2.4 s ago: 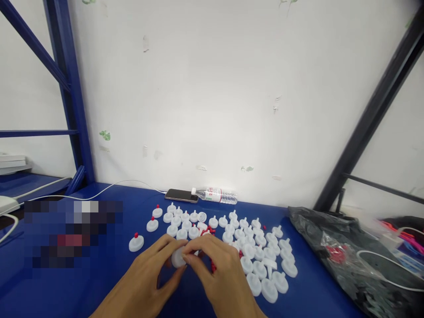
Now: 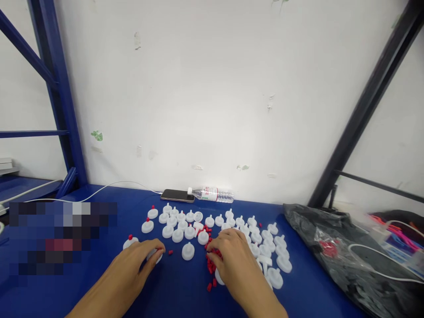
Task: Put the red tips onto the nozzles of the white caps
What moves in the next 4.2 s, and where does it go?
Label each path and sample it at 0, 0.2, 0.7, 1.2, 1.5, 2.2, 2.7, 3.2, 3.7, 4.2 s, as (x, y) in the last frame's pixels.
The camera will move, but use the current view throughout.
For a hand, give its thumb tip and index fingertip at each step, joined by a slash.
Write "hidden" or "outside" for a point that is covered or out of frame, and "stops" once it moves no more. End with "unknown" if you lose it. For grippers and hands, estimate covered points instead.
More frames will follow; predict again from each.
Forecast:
white nozzle cap: (188, 252) (188, 252) (188, 252) (186, 267) (185, 271) (183, 276) (182, 262) (183, 257) (180, 265) (180, 269)
left hand: (162, 250)/(166, 254) (160, 246)/(165, 252) (178, 266)/(189, 243) (182, 278)/(193, 245) (183, 275)/(192, 251) (178, 277)/(193, 238) (183, 265)/(184, 229) (188, 258)/(186, 235) (192, 264)/(197, 259) (194, 268)/(193, 276)
right hand: (213, 252)/(205, 256) (213, 255)/(207, 264) (209, 253)/(201, 260) (201, 253)/(190, 255) (195, 262)/(184, 267) (190, 269)/(180, 279) (192, 258)/(184, 265) (193, 264)/(177, 252) (186, 271)/(170, 261) (188, 270)/(172, 268)

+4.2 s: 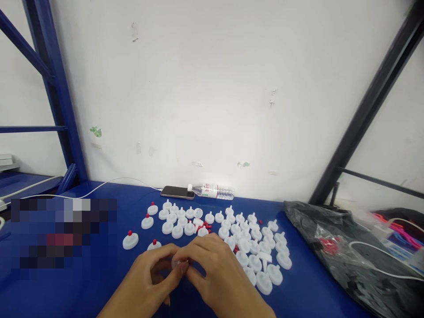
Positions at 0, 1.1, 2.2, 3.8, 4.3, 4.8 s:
white nozzle cap: (179, 265) hidden hidden (148, 232) stops
white nozzle cap: (203, 232) (201, 235) (185, 261) (177, 260) (177, 271) (150, 242)
small red tip: hidden hidden hidden (179, 264) (162, 247) (150, 235)
left hand: (193, 264)/(192, 272) (164, 250)/(178, 241) (174, 245)/(181, 242) unknown
right hand: (187, 267)/(171, 264) (209, 252)/(197, 237) (185, 272)/(176, 271) (182, 264)/(186, 274) (177, 293)/(189, 278) (200, 252)/(196, 244)

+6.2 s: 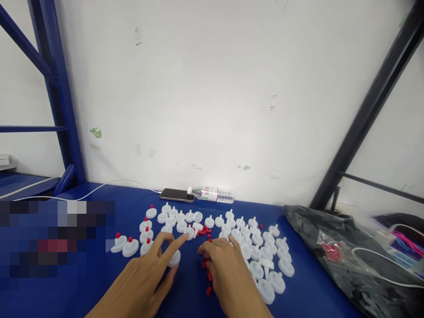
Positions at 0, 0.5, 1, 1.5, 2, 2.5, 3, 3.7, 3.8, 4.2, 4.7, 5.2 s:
white nozzle cap: (174, 257) (172, 259) (174, 258) (175, 259) (176, 258) (180, 267) (178, 286) (168, 278) (167, 277) (163, 274) (148, 261) (147, 257)
small red tip: hidden hidden (186, 253) (186, 256) (185, 260) (185, 263) hidden hidden hidden (171, 267) hidden hidden
left hand: (168, 262)/(186, 233) (165, 263)/(181, 245) (169, 259)/(179, 252) (170, 260)/(181, 246) (173, 259)/(185, 244) (185, 261)/(193, 256) (183, 288)/(182, 297) (182, 293)/(177, 306) (184, 288)/(180, 296) (174, 269)/(175, 275) (150, 250)/(155, 251) (164, 261)/(173, 246)
right hand: (215, 265)/(198, 257) (208, 255)/(190, 246) (192, 259)/(175, 248) (193, 256)/(180, 255) (190, 257)/(178, 258) (184, 263)/(168, 253) (178, 285)/(164, 281) (172, 290)/(163, 287) (176, 286)/(164, 282) (184, 276)/(167, 264) (196, 249)/(183, 237) (219, 231)/(207, 228)

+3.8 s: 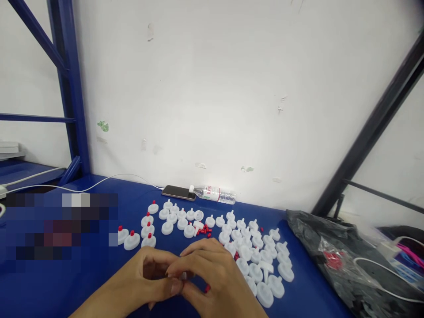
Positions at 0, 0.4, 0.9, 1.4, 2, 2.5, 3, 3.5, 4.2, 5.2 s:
white nozzle cap: (168, 272) (164, 268) (149, 255) (148, 251) (146, 247) stops
white nozzle cap: hidden hidden hidden hidden (230, 262) (229, 246) (226, 252) (218, 246) (194, 256) (192, 248)
small red tip: hidden (172, 262) hidden hidden (147, 239) stops
small red tip: hidden hidden (191, 251) (191, 251) (191, 251) hidden hidden hidden (188, 263) (188, 265)
left hand: (185, 284)/(180, 291) (174, 264)/(175, 270) (152, 245)/(156, 245) (165, 255)/(174, 242) (167, 281)/(193, 265) (168, 286)/(196, 265) (172, 279)/(193, 270) (171, 270)/(193, 262) (180, 262)/(189, 255) (183, 266)/(187, 246)
right hand: (177, 281)/(166, 277) (184, 272)/(169, 259) (198, 246)/(185, 233) (222, 230)/(210, 227) (238, 257)/(232, 256) (236, 241)/(231, 245) (232, 245)/(231, 252) (223, 242)/(222, 248) (196, 260)/(189, 242) (207, 252)/(193, 234)

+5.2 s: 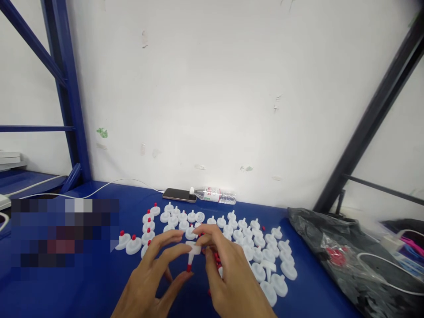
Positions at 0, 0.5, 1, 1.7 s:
white nozzle cap: (193, 250) (191, 265) (190, 264) (177, 265)
small red tip: (189, 268) (193, 286) (191, 286) (184, 263)
left hand: (184, 268)/(188, 248) (185, 284)/(197, 252) (183, 282)/(196, 250) (182, 262)/(189, 258)
right hand: (208, 254)/(193, 236) (207, 265)/(185, 240) (207, 267)/(183, 243) (229, 245)/(209, 234)

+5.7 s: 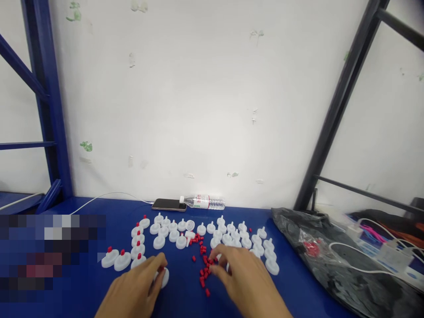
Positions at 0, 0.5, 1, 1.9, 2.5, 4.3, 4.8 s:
white nozzle cap: (162, 277) (153, 263) (150, 261) stops
white nozzle cap: hidden (223, 258) (176, 282) (174, 281) (174, 282) (179, 287) (183, 294)
small red tip: hidden hidden hidden (201, 251) (184, 265) (171, 308) (173, 315)
left hand: (155, 266)/(165, 269) (162, 260)/(168, 254) (180, 278)/(184, 266) (173, 281)/(178, 275) (176, 282)/(179, 277) unknown
right hand: (217, 266)/(209, 261) (231, 252)/(223, 252) (190, 278)/(183, 274) (206, 257)/(196, 254) (186, 270)/(179, 269) outside/(167, 283) outside/(169, 295)

